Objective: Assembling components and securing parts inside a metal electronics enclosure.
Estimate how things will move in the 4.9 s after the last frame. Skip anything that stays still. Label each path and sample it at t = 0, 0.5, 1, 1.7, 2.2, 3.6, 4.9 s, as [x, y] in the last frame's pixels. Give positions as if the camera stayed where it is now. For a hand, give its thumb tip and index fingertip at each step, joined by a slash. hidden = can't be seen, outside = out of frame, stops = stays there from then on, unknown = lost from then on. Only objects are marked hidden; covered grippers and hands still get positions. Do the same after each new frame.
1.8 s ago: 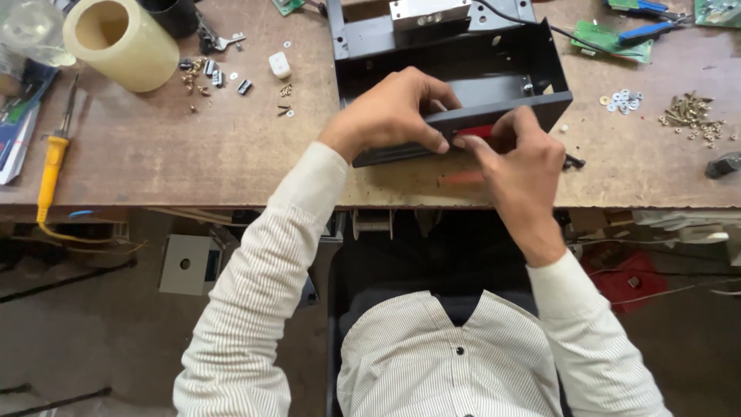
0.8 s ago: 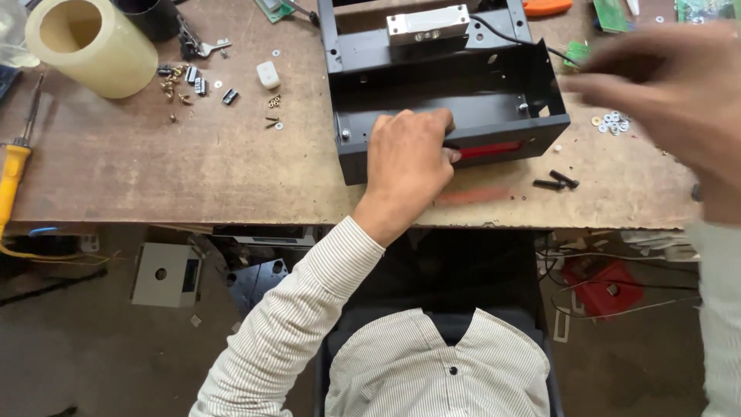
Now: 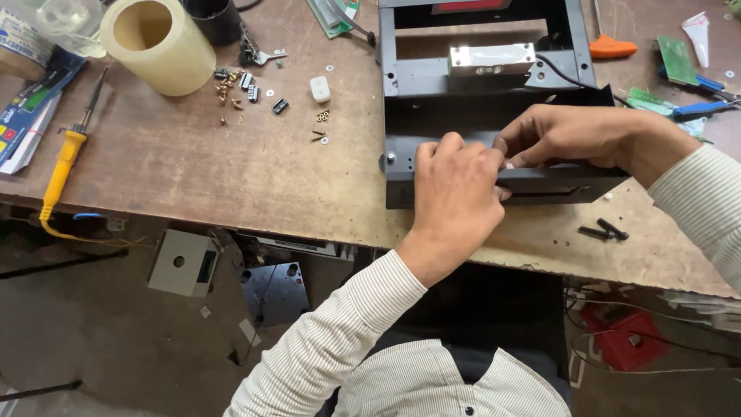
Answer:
black metal enclosure: [492, 88] [497, 93] [497, 81] [500, 75] [504, 77] [498, 74] [507, 81]
left hand: [504, 191]/[496, 171] [505, 193]/[497, 172] [510, 185]/[502, 166] [511, 177]/[499, 162] [513, 179]/[504, 159] [508, 179]/[506, 155] [518, 185]/[491, 146]
right hand: [508, 172]/[497, 179] [506, 174]/[494, 184] [509, 170]/[500, 176] [509, 168]/[508, 176] [503, 162]/[494, 170] [517, 151]/[504, 140] [504, 174]/[515, 189]

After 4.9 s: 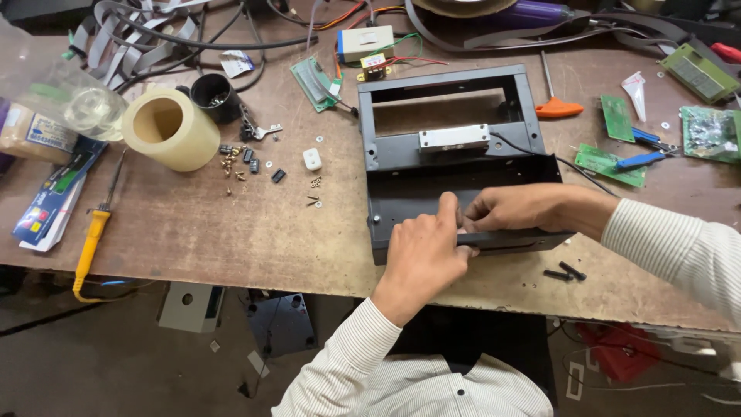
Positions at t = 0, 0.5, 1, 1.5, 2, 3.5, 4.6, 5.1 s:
right hand: [463, 235]/[475, 246] [472, 227]/[463, 211] [474, 226]/[466, 213] [471, 223]/[467, 206] [478, 209]/[475, 202] [481, 229]/[465, 235] [470, 229]/[459, 231] [465, 232]/[458, 235]

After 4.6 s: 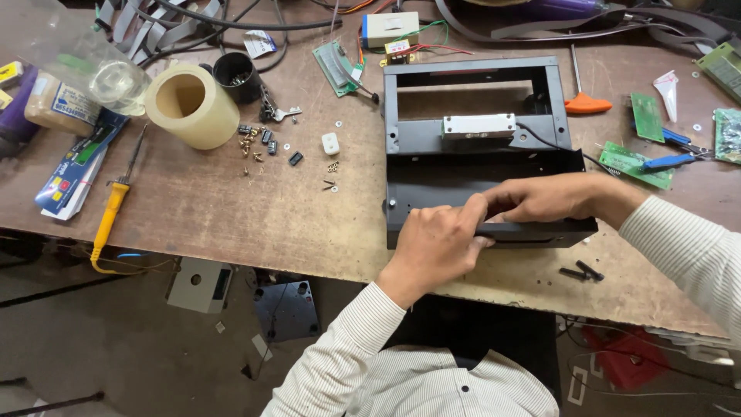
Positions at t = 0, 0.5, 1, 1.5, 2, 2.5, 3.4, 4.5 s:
left hand: [489, 241]/[473, 213] [488, 243]/[472, 215] [486, 241]/[470, 211] [488, 242]/[471, 213] [485, 243]/[470, 217] [487, 242]/[471, 214] [488, 242]/[470, 216] [525, 251]/[517, 227]
right hand: [488, 224]/[475, 226] [482, 227]/[473, 231] [486, 226]/[470, 225] [482, 226]/[470, 230] [488, 230]/[489, 233] [490, 228]/[480, 232] [494, 227]/[487, 231] [561, 226]/[550, 222]

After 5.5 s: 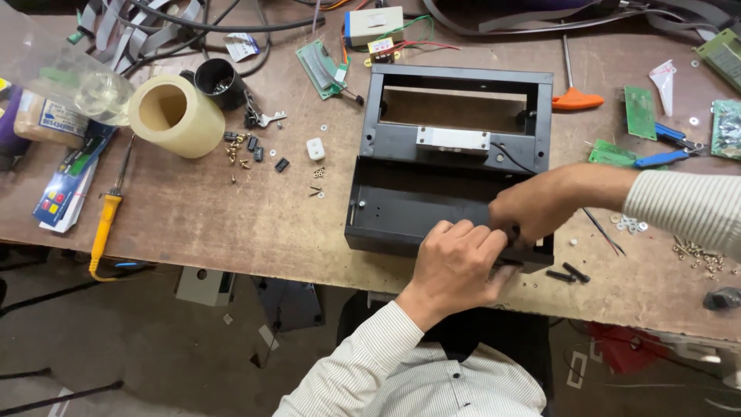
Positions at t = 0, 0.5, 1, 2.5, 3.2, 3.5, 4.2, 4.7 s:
left hand: [512, 268]/[492, 253] [514, 262]/[506, 243] [551, 256]/[546, 242] [526, 239]/[539, 235] [530, 242]/[541, 242] [532, 241]/[542, 241] stops
right hand: [525, 249]/[520, 242] [633, 261]/[637, 247] [631, 272]/[639, 259] outside [555, 313]/[557, 297] [547, 306]/[551, 293] [547, 306]/[552, 290] [549, 302]/[554, 283]

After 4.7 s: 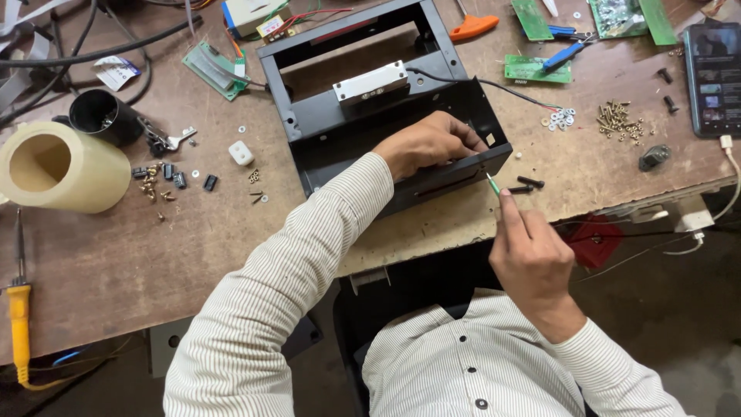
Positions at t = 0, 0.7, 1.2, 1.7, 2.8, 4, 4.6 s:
green-handled screwdriver: [499, 191] [501, 174] [531, 147] [466, 212] [461, 210] [454, 205] [455, 205]
left hand: [477, 160]/[484, 157] [479, 158]/[482, 156] [459, 147]/[454, 142] [424, 167]/[432, 161] stops
right hand: [506, 211]/[504, 190] [489, 172]/[497, 163] [504, 156]/[511, 151] [461, 218]/[466, 203] [457, 211]/[466, 203] [460, 206]/[451, 197] [461, 204]/[451, 190]

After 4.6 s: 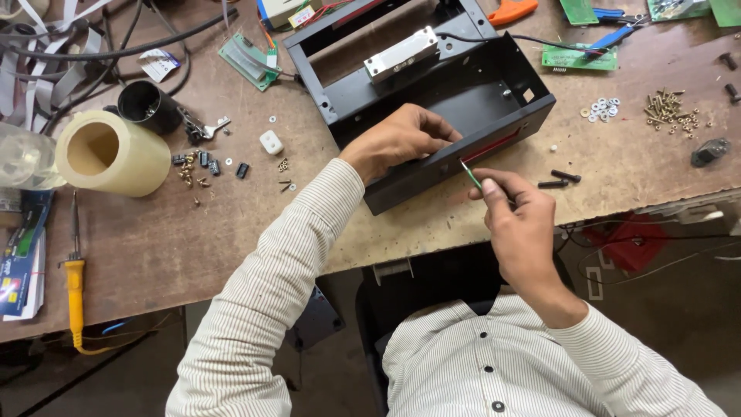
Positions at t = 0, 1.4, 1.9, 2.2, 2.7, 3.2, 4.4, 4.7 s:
black metal enclosure: [417, 79] [414, 102] [420, 96] [419, 94] [417, 95] [418, 100] stops
green-handled screwdriver: [479, 185] [689, 40] stops
left hand: [450, 150]/[458, 144] [456, 198]/[431, 175] [438, 192]/[414, 178] [439, 191]/[416, 177] [445, 188]/[415, 179] [442, 193]/[414, 186] [446, 193]/[415, 190] [444, 193]/[414, 184]
right hand: [486, 184]/[476, 171] [671, 125]/[663, 114] [685, 94]/[695, 96] [693, 98]/[690, 92] [696, 111]/[708, 108] [435, 172]/[431, 176] [431, 182]/[453, 179] [419, 173]/[461, 178]

